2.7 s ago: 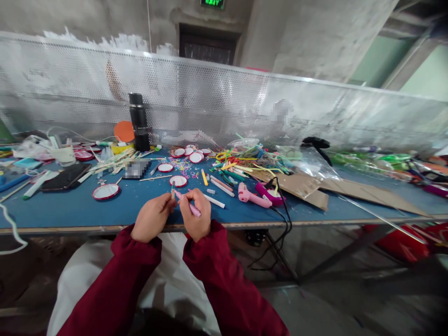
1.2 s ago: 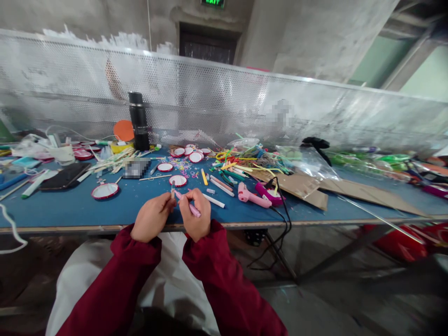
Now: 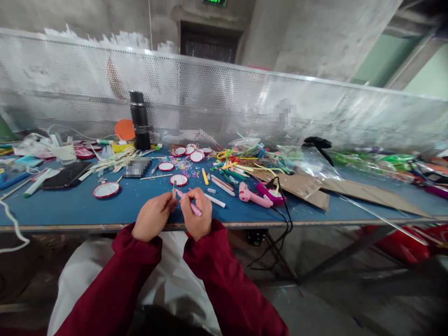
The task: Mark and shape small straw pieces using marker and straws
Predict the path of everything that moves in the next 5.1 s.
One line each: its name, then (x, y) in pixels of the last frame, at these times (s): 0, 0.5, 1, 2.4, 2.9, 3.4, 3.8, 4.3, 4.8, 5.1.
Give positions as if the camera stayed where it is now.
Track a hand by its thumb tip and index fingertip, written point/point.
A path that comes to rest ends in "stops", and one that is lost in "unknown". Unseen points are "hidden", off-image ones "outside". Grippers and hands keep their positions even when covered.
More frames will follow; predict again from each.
right hand: (185, 196)/(185, 203) (185, 196)/(185, 203) (185, 196)/(185, 203) (184, 193)/(184, 194) (187, 190)/(188, 187) (183, 196)/(185, 197) (182, 197)/(184, 201) stops

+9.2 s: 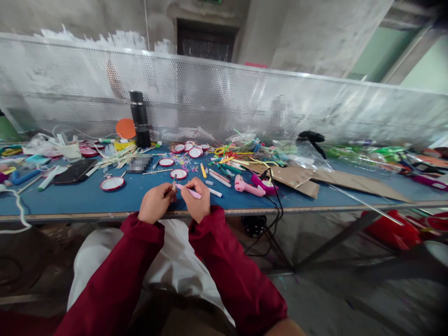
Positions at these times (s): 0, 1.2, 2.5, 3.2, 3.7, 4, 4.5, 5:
pink marker: (188, 191) (189, 190) (176, 197) (177, 198) (177, 197) (184, 193) (187, 185) (185, 186)
left hand: (176, 190)/(174, 198) (175, 190)/(174, 198) (170, 192)/(174, 192) (171, 192)/(174, 193) (171, 192)/(174, 193) (173, 190)/(173, 195) (176, 184)/(175, 189) (174, 187)/(174, 192)
right hand: (184, 186)/(186, 192) (184, 186)/(186, 191) (172, 192)/(176, 193) (173, 192)/(177, 193) (174, 192)/(177, 194) (179, 187)/(180, 191) (180, 180)/(182, 184) (180, 182)/(181, 185)

